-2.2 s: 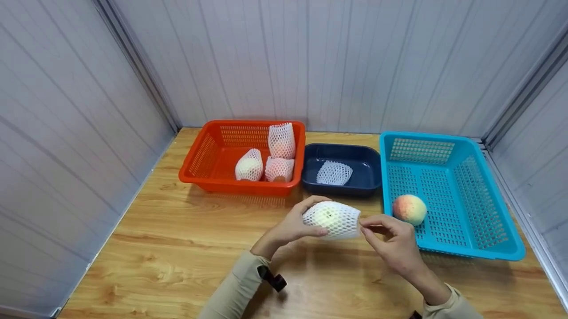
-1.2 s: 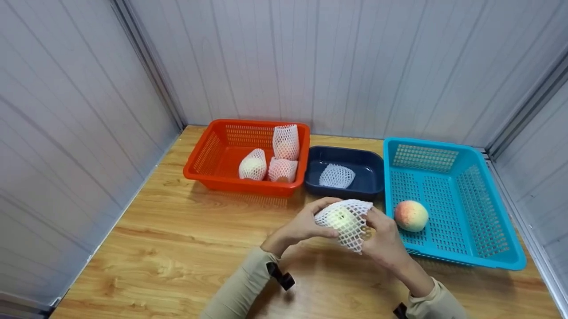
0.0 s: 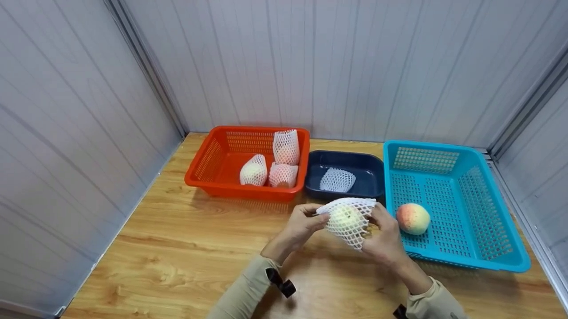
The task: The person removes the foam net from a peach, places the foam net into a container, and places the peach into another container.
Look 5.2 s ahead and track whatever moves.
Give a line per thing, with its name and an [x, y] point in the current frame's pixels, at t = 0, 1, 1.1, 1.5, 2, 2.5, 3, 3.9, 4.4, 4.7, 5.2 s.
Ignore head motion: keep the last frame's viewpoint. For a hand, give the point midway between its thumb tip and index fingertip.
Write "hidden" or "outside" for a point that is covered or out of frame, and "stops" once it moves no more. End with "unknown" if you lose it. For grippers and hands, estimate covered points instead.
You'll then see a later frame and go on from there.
yellow and pink peach: [346, 220] [351, 220] [354, 222] [363, 225] [369, 224] [376, 223] [387, 220] [397, 220] stops
white foam net: [348, 221] [349, 218] [349, 219] [341, 217] [333, 214] [333, 211] [342, 197] [348, 165] [341, 166] [341, 165] [344, 173]
left hand: [326, 212] [329, 209] [328, 209] [322, 208] [314, 205] [312, 204] [320, 192] [332, 172] [330, 172] stops
right hand: [351, 222] [356, 222] [357, 223] [360, 225] [368, 225] [374, 225] [386, 221] [397, 220] [396, 218] stops

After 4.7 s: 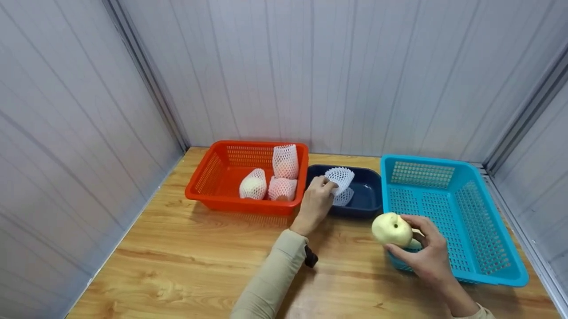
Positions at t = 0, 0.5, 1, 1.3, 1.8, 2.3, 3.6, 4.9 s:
yellow and pink peach: [391, 230] [392, 231] [392, 230] [391, 230] [391, 231] [391, 230] [392, 230] [419, 227]
white foam net: [339, 179] [342, 187] [341, 190] [340, 190] [339, 186] [336, 191] stops
left hand: [330, 187] [330, 190] [333, 194] [331, 199] [331, 191] [333, 201] [339, 204] [383, 246]
right hand: [391, 229] [391, 230] [390, 230] [390, 229] [390, 229] [390, 229] [391, 229] [419, 226]

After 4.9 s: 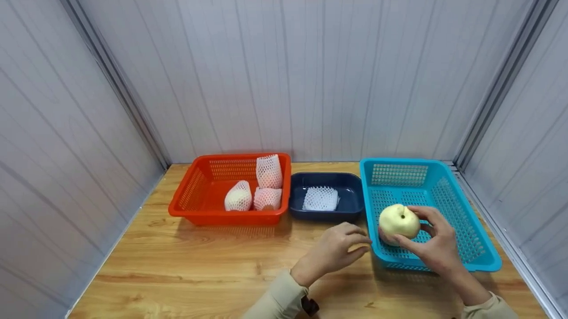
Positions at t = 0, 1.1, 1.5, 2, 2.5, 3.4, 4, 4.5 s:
yellow and pink peach: [399, 222] [392, 229] [392, 233] [394, 245] [403, 248] stops
left hand: [368, 245] [377, 253] [377, 254] [377, 254] [377, 255] [377, 255] [365, 246] [319, 223]
right hand: [399, 222] [387, 226] [385, 229] [387, 229] [389, 229] [395, 229] [400, 228] [392, 231]

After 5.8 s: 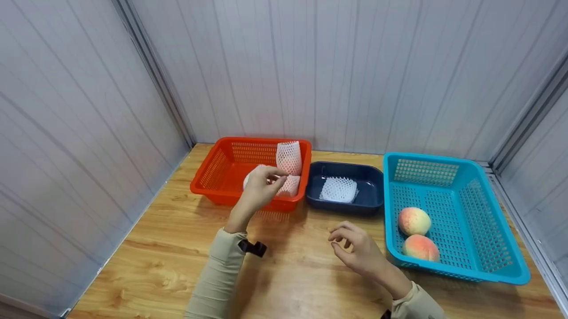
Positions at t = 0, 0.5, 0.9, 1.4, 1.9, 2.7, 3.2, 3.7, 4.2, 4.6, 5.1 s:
pale peach wrapped in foam net: [251, 176] [251, 176] [251, 176] [265, 178] [263, 178] [263, 175] [263, 169] [266, 158] [267, 157] [276, 158] [284, 171]
left hand: [284, 176] [275, 171] [268, 168] [260, 167] [257, 174] [258, 180] [258, 173] [262, 162] [263, 160] [271, 161] [279, 174]
right hand: [328, 241] [319, 231] [307, 217] [297, 203] [291, 200] [289, 199] [288, 199] [291, 201] [293, 206] [303, 216] [329, 222]

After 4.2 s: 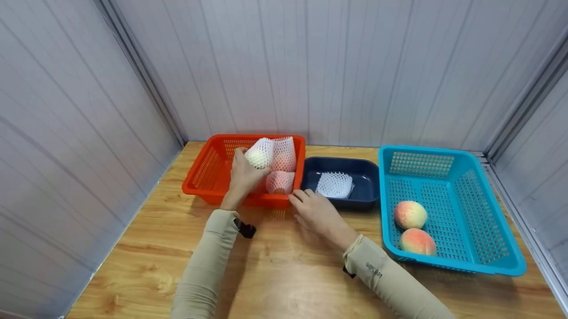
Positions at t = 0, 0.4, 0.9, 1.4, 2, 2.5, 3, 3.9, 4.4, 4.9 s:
pale peach wrapped in foam net: [259, 155] [267, 156] [277, 170] [301, 193] [316, 212] [332, 225] [342, 234] [342, 232] stops
left hand: [256, 157] [264, 158] [272, 172] [294, 194] [309, 214] [324, 225] [335, 233] [337, 232] [332, 230] [324, 226]
right hand: [288, 203] [299, 214] [325, 219] [350, 220] [362, 223] [370, 225] [372, 228] [371, 229] stops

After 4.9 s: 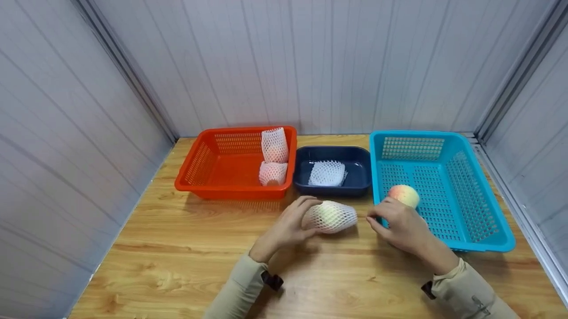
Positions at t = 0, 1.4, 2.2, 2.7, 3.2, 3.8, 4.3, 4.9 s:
left hand: [318, 215] [297, 211] [314, 217] [322, 214] [325, 217] stops
right hand: [365, 218] [363, 211] [355, 222] [358, 229] [357, 229] [355, 227] stops

